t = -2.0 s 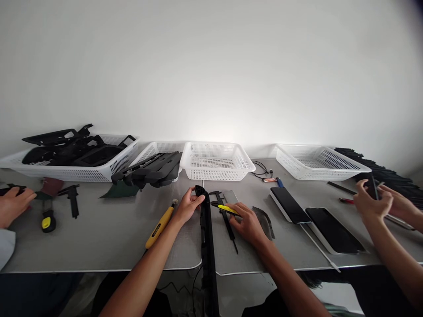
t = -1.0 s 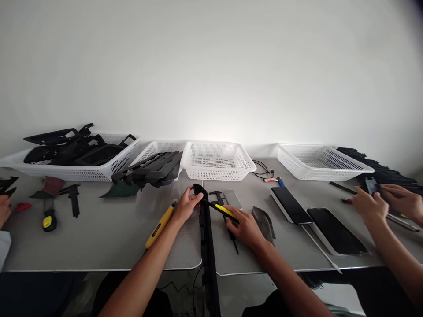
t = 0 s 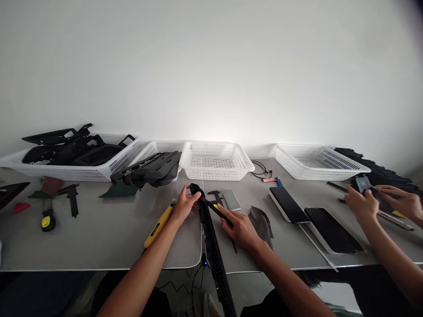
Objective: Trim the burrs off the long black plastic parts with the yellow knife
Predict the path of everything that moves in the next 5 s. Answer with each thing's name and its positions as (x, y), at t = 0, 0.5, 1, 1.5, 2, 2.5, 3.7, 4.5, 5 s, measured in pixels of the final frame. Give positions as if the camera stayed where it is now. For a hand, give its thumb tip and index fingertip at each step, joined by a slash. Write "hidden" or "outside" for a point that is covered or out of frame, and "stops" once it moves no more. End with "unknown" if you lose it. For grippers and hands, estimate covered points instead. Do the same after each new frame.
long black plastic part: (212, 247) (217, 244) (212, 246) (201, 242) (203, 238) (203, 237) (191, 233) (195, 227) (198, 227)
yellow utility knife: (219, 212) (220, 211) (220, 212) (220, 211) (223, 207) (223, 206) (226, 202) (228, 202) (225, 205)
left hand: (202, 192)/(195, 189) (201, 192)/(194, 189) (200, 191)/(195, 190) (199, 189)/(197, 198) (203, 199)/(201, 189) (202, 196)/(201, 187) (203, 197)/(208, 196) (202, 193)/(207, 193) (201, 193)/(205, 191)
right hand: (224, 219)/(216, 204) (224, 219)/(216, 204) (225, 218)/(217, 204) (225, 218)/(216, 205) (226, 214)/(220, 202) (227, 212)/(222, 205) (231, 207)/(223, 199) (230, 207)/(224, 199) (228, 210)/(221, 202)

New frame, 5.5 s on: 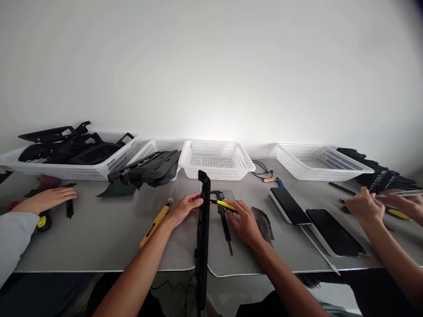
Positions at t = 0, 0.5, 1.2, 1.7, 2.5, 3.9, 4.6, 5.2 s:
long black plastic part: (203, 232) (206, 232) (208, 233) (206, 230) (204, 224) (204, 211) (203, 207) (208, 207)
left hand: (205, 200)/(209, 194) (206, 206)/(210, 194) (208, 210)/(210, 195) (204, 200)/(208, 193) (202, 195)/(207, 191) (203, 196)/(207, 196) (201, 196)/(204, 195) (205, 201)/(207, 195)
right hand: (228, 209)/(223, 201) (230, 208)/(225, 199) (227, 211)/(221, 204) (231, 208)/(226, 202) (227, 210)/(226, 210) (230, 207)/(228, 204) (229, 210)/(228, 209) (228, 209)/(225, 207)

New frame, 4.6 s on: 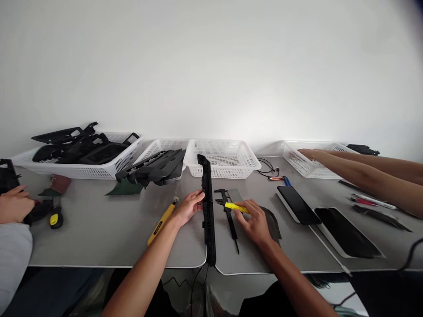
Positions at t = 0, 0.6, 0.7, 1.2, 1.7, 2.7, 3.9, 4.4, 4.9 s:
long black plastic part: (208, 206) (213, 207) (213, 207) (209, 205) (211, 205) (207, 201) (210, 195) (210, 197) (206, 192)

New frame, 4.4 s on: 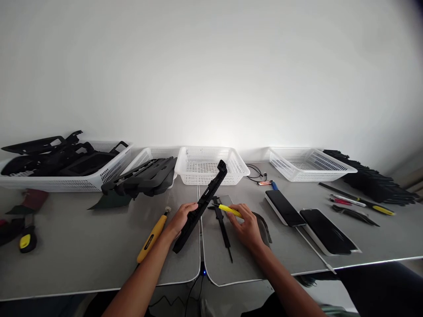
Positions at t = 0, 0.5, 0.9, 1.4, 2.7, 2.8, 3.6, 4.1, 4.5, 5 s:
long black plastic part: (202, 204) (198, 200) (199, 200) (200, 200) (200, 193) (200, 194) (201, 197) (195, 192) (189, 189) (189, 189)
yellow utility knife: (229, 210) (226, 212) (225, 215) (224, 216) (227, 212) (228, 212) (225, 215) (226, 215) (226, 218) (222, 222)
right hand: (229, 211)/(227, 210) (226, 214)/(224, 212) (226, 216)/(224, 214) (225, 216)/(224, 216) (227, 214)/(226, 213) (228, 214)/(227, 213) (226, 217)/(224, 215) (225, 218)/(224, 217) (224, 221)/(224, 220) (224, 229)/(217, 211)

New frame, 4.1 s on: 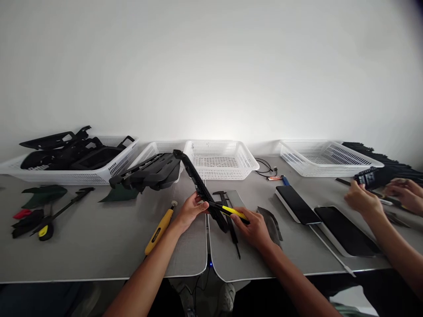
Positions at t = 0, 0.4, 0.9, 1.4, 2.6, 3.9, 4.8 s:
long black plastic part: (201, 187) (195, 184) (195, 184) (192, 182) (190, 181) (202, 182) (207, 186)
yellow utility knife: (233, 211) (233, 214) (229, 218) (230, 220) (229, 222) (229, 220) (229, 216)
right hand: (232, 215)/(231, 213) (231, 217)/(231, 216) (230, 225)/(223, 206) (227, 228)/(220, 208) (227, 227)/(220, 208) (228, 228)/(220, 209) (232, 223)/(222, 206)

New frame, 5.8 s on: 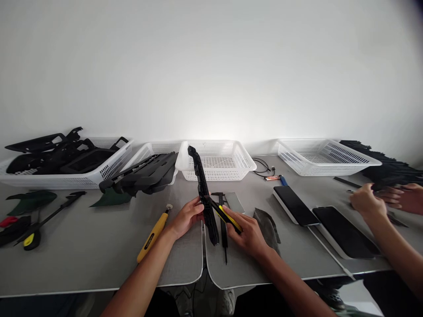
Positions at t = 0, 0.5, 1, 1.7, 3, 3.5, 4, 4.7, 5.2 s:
long black plastic part: (204, 190) (202, 192) (201, 187) (202, 188) (201, 183) (209, 184) (209, 181) (202, 178) (200, 175)
yellow utility knife: (227, 217) (228, 218) (227, 216) (226, 215) (230, 206) (231, 206) (229, 209) (227, 213) (228, 215)
left hand: (205, 206)/(211, 195) (201, 202)/(209, 194) (201, 203)/(211, 197) (200, 200)/(210, 195) (206, 208)/(208, 217) (207, 208)/(215, 211) (205, 204)/(210, 210) (201, 199)/(206, 205) (200, 198)/(199, 207)
right hand: (231, 223)/(221, 206) (230, 225)/(221, 208) (229, 223)/(220, 207) (229, 220)/(220, 205) (234, 212)/(226, 201) (234, 211)/(228, 202) (233, 212)/(226, 205) (232, 215)/(224, 210) (233, 217)/(225, 211)

